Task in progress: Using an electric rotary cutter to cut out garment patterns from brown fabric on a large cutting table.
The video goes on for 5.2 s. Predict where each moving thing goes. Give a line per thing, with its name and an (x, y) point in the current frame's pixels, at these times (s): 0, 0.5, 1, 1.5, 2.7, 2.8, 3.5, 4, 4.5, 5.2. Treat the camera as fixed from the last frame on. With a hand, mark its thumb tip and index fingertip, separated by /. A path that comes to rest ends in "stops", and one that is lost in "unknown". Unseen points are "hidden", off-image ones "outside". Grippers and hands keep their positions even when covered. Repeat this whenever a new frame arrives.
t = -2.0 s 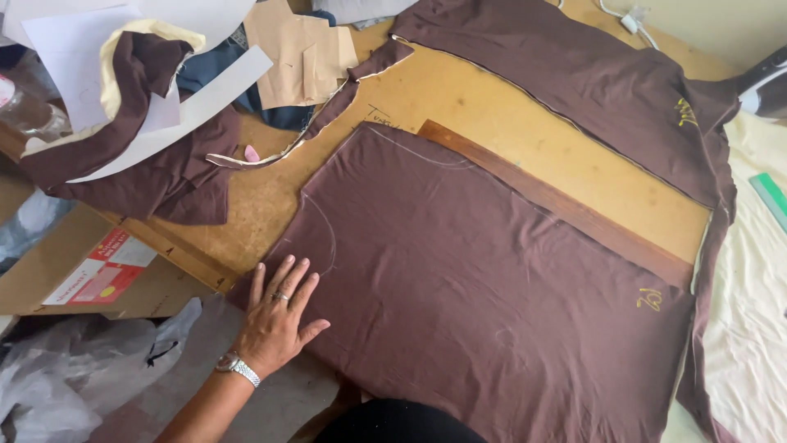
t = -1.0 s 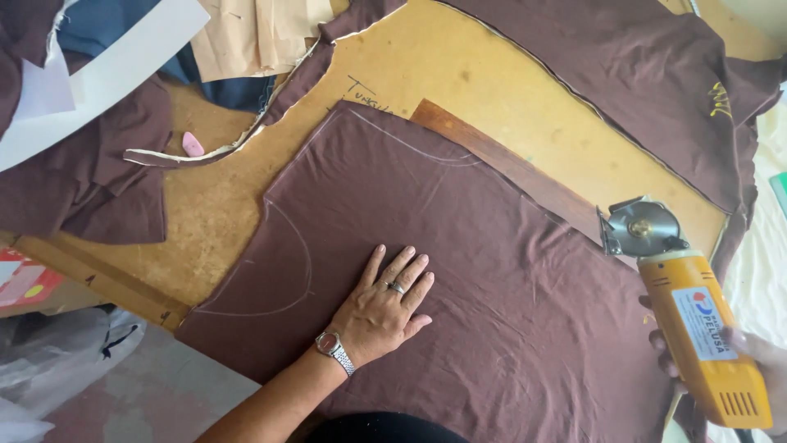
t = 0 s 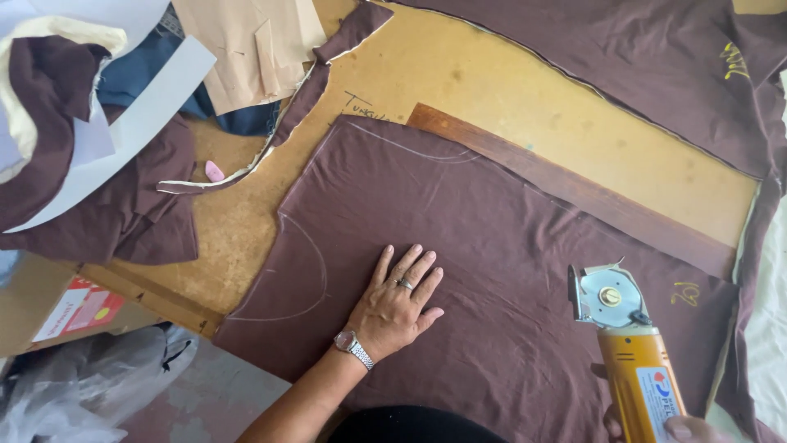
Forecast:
yellow electric rotary cutter: (635, 367) (580, 394) (613, 332) (619, 157) (590, 132) (582, 127) (581, 123) (576, 118) (564, 113) (558, 114)
left hand: (443, 309)/(441, 271) (441, 310)/(440, 274) (451, 310)/(449, 274) (504, 259)/(486, 207) stops
right hand: (735, 419)/(660, 372) outside/(616, 416) (625, 389)/(616, 348) (661, 198)/(647, 135) (643, 151)/(594, 113) (635, 147)/(589, 108) (633, 140)/(591, 101) (628, 135)/(581, 98) (616, 125)/(566, 91) (612, 119)/(560, 92)

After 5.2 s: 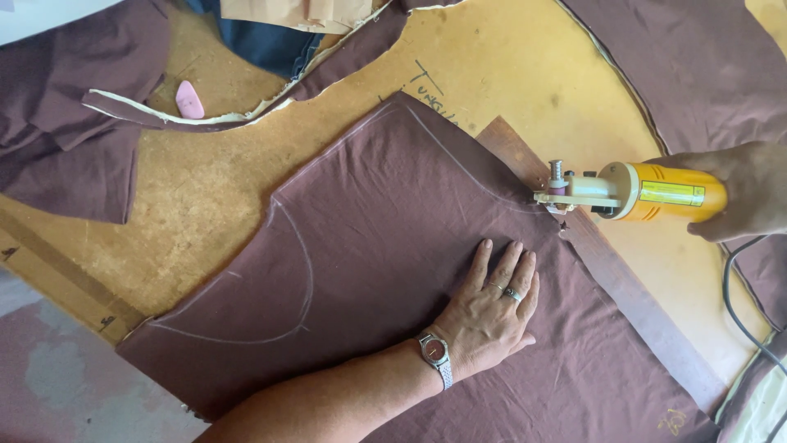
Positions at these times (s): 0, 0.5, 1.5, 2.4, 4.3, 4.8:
yellow electric rotary cutter: (638, 192) (631, 193) (597, 197) (545, 184) hidden hidden
left hand: (533, 339)/(539, 275) (534, 339)/(540, 276) (536, 337)/(542, 279) (529, 320)/(543, 286) (591, 371)/(630, 326) (462, 314)/(478, 249)
right hand: (700, 228)/(652, 168) (692, 230)/(640, 171) (644, 247)/(615, 188) (575, 238)/(566, 190) unknown

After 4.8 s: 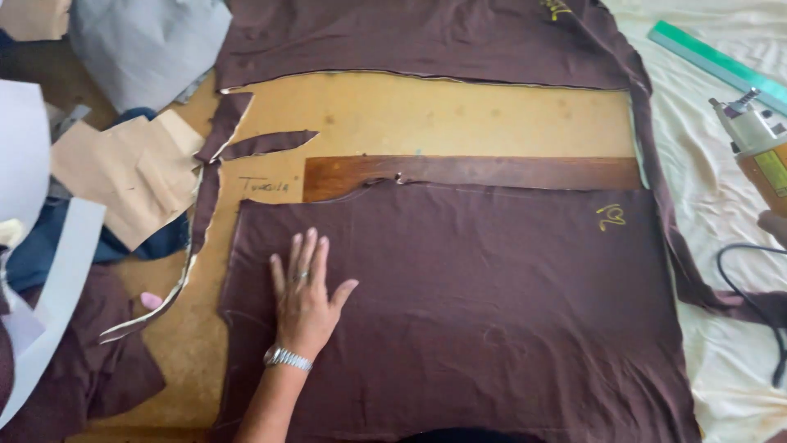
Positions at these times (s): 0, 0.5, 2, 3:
yellow electric rotary cutter: hidden (715, 180) (731, 216) hidden
chalk-marked brown fabric panel: (455, 320) (455, 320) (453, 353) (439, 312)
left hand: (355, 281)/(323, 241) (256, 374)/(216, 362) (411, 271)/(387, 227) (400, 259)/(379, 199)

